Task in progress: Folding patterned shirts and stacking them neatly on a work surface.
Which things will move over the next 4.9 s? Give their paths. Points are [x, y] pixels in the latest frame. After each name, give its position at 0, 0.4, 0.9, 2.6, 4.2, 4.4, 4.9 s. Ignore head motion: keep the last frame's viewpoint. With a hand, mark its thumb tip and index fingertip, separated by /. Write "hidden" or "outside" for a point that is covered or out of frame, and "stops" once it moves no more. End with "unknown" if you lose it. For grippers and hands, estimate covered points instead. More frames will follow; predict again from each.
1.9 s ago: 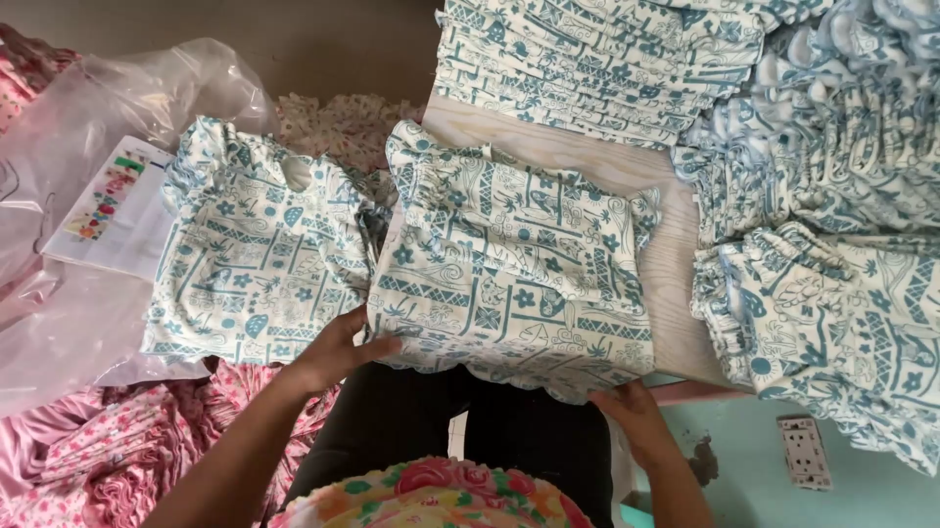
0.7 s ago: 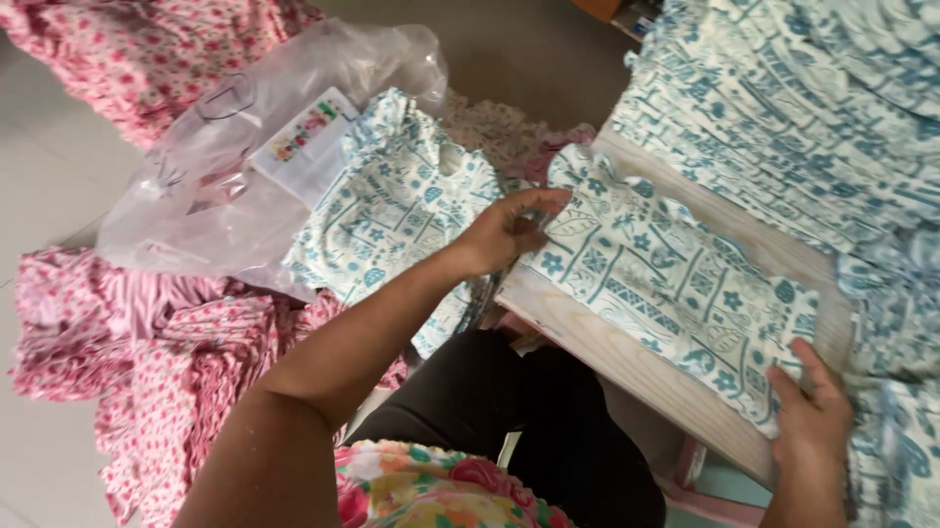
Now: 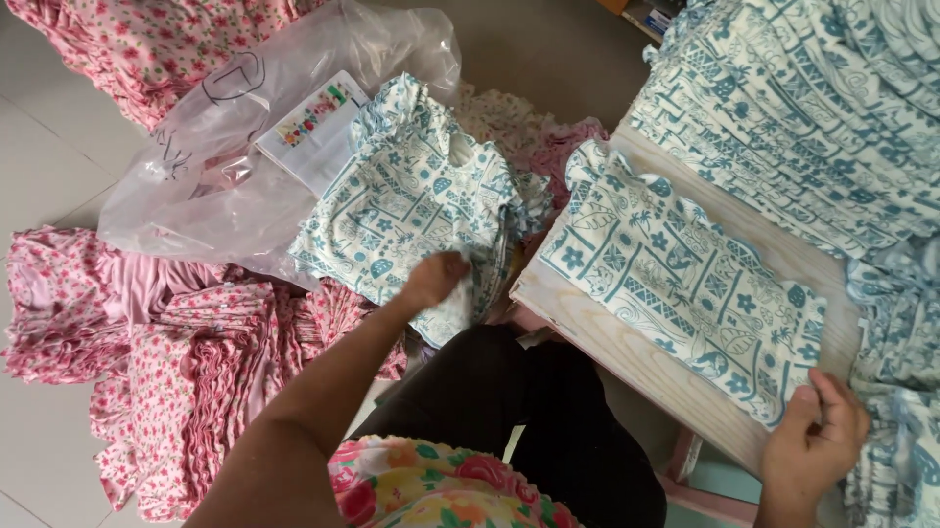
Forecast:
teal patterned white shirt: [680, 286] [728, 273] [728, 273] [728, 273] hidden hidden hidden
teal patterned white shirt: [411, 208] [472, 251] [566, 306] [728, 430] [682, 373] [641, 346] [637, 323]
left hand: [468, 260]/[465, 280] [588, 286]/[576, 298] [779, 306]/[775, 332] [601, 307]/[634, 293] [561, 405]/[581, 388] [507, 399]/[514, 399] [656, 187]/[660, 183]
right hand: [809, 389]/[814, 375] [588, 439]/[616, 360] [781, 428]/[793, 397] outside outside outside [788, 295]/[782, 271]

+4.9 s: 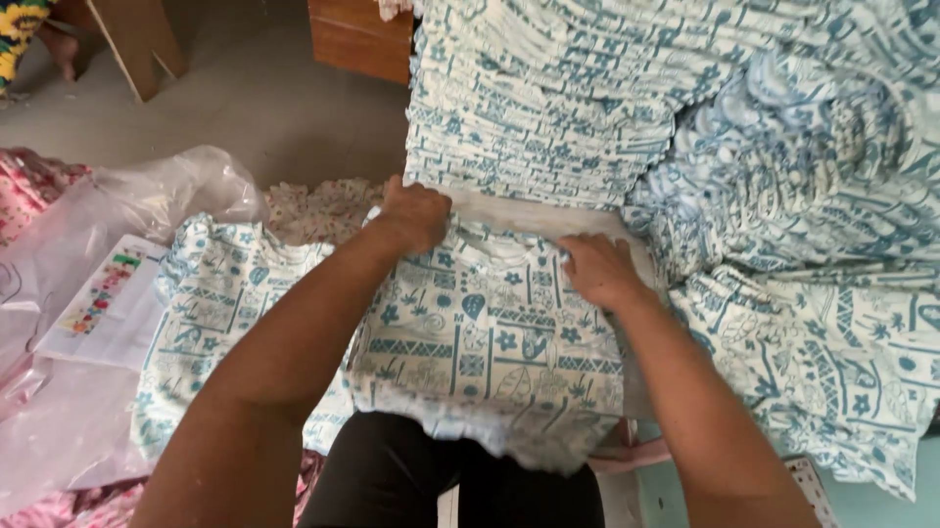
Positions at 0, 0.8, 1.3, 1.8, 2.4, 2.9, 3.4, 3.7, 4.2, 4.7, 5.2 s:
teal patterned white shirt: [485, 337] [498, 316] [494, 322] [482, 361] [482, 361] [482, 361] [482, 361] [482, 361] [492, 358] [489, 375] [513, 291]
teal patterned white shorts: [808, 359] [808, 359] [808, 359] [819, 349] [639, 462] [549, 278] [509, 275] [499, 283] [495, 282] [495, 282] hidden
left hand: [434, 225]/[439, 220] [459, 196]/[461, 172] [472, 261]/[458, 228] [656, 287]/[673, 260] [693, 313]/[775, 346] [426, 254]/[486, 177] [416, 272]/[425, 223] [385, 288]/[384, 232] [368, 323]/[359, 333] [383, 424]/[374, 422] [363, 270]/[364, 271]
right hand: [569, 262]/[559, 245] [625, 236]/[618, 211] [907, 347]/outside [933, 378]/outside [711, 411]/[716, 320] [642, 314]/[645, 253] [580, 284]/[596, 259] [605, 315]/[617, 300] [586, 426]/[627, 436] [602, 486]/[624, 487] [693, 310]/[666, 325]

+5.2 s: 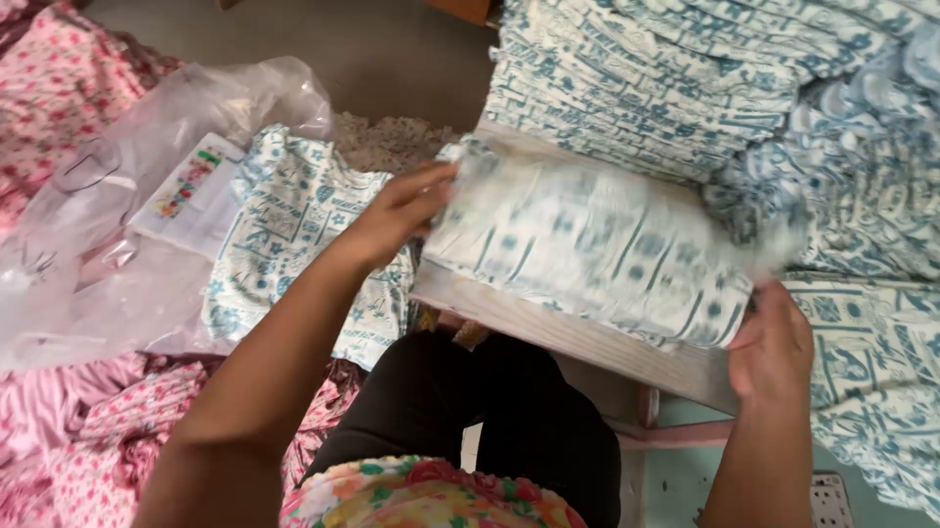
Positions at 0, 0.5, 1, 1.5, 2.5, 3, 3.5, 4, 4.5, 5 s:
teal patterned white shirt: [595, 249] [562, 254] [542, 256] [542, 256] [542, 256] hidden hidden hidden hidden hidden
teal patterned white shirt: [301, 235] [316, 245] [306, 252] [463, 347] [619, 374] [705, 258] [605, 343] [584, 298] [568, 292] [611, 267]
left hand: [448, 202]/[446, 204] [379, 256]/[373, 274] [343, 267]/[344, 271] [463, 294]/[459, 268] [428, 372]/[450, 350] outside/[463, 10] [387, 371]/[405, 345] [499, 179]/[496, 161] [499, 183]/[500, 167] [527, 117]/[520, 112]
right hand: [775, 305]/[739, 315] [697, 328]/[715, 303] [634, 379]/[656, 358] [508, 305]/[509, 317] [910, 298]/[917, 204] unknown

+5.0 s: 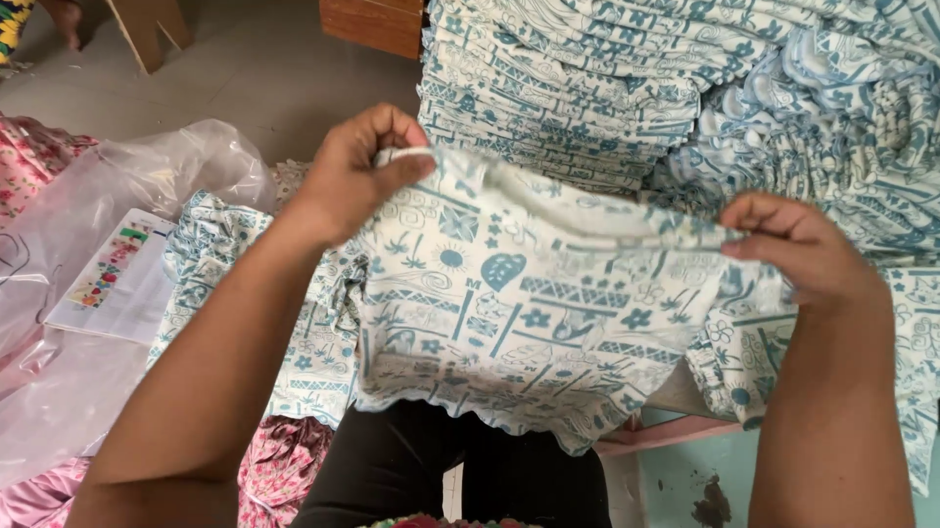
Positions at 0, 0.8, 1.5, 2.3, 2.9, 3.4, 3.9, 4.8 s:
teal patterned white shirt: [514, 301] [532, 326] [530, 351] [530, 351] [495, 349] [493, 384] [508, 286] [514, 271]
teal patterned white shorts: [749, 345] [856, 342] outside [537, 272] [510, 266] [510, 266] hidden hidden
teal patterned white shirt: [279, 315] [279, 315] [279, 315] [279, 315] [279, 315] [279, 315] [279, 315] [232, 330]
left hand: [429, 160]/[420, 157] [489, 260]/[473, 226] [629, 340]/[598, 262] [448, 225]/[445, 186] [347, 310]/[352, 347] [337, 474]/[337, 482] [399, 248]/[409, 204] [314, 306]/[317, 301]
right hand: [728, 251]/[716, 237] [679, 306]/[693, 295] outside [624, 286]/[640, 256] [612, 432]/[608, 444] [657, 506]/[647, 471] [627, 303]/[637, 274] [675, 394]/[673, 410]

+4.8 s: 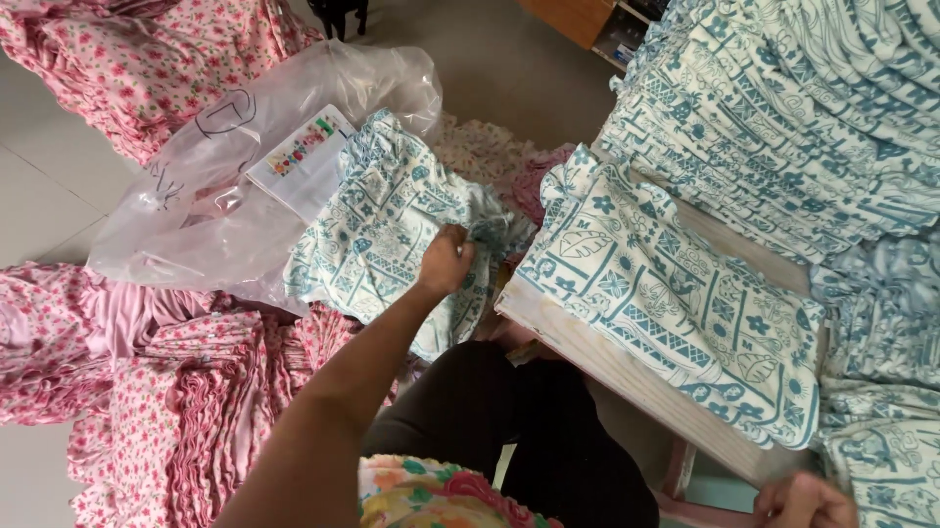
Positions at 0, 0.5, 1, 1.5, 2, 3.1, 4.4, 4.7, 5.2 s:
teal patterned white shirt: [397, 235] [465, 398] [461, 435] [663, 471] [759, 483] [783, 427] [646, 303] [627, 322] [617, 309]
left hand: [466, 243]/[467, 239] [497, 505]/[477, 505] [494, 385]/[503, 394] [635, 498]/[639, 501] [756, 377]/[732, 374] [845, 286]/[844, 275] [636, 139]/[632, 111] [617, 225]/[611, 215] [598, 225]/[614, 188]
right hand: [809, 477]/[799, 491] [520, 409]/[504, 404] [523, 448]/[522, 427] [773, 526]/outside outside outside [868, 284]/[860, 274] [802, 385]/[826, 372] [865, 436]/[878, 421]

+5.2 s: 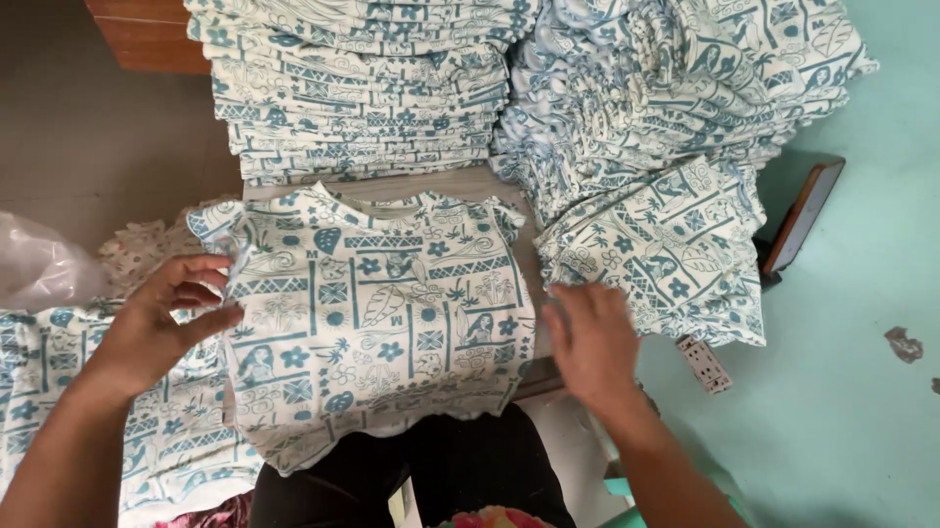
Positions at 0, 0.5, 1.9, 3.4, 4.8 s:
teal patterned white shirt: [379, 323] [358, 311] [358, 311] [358, 311] [415, 273]
teal patterned white shorts: [654, 249] [642, 250] outside [336, 307] hidden
left hand: [234, 314]/[228, 266] [240, 350]/[259, 309] [507, 278]/[488, 279] [228, 301]/[193, 239] [224, 265]/[222, 211]
right hand: [548, 308]/[551, 287] [707, 212]/[728, 200] [665, 213]/[543, 180] [499, 232]/[506, 226] [522, 256]/[513, 229]

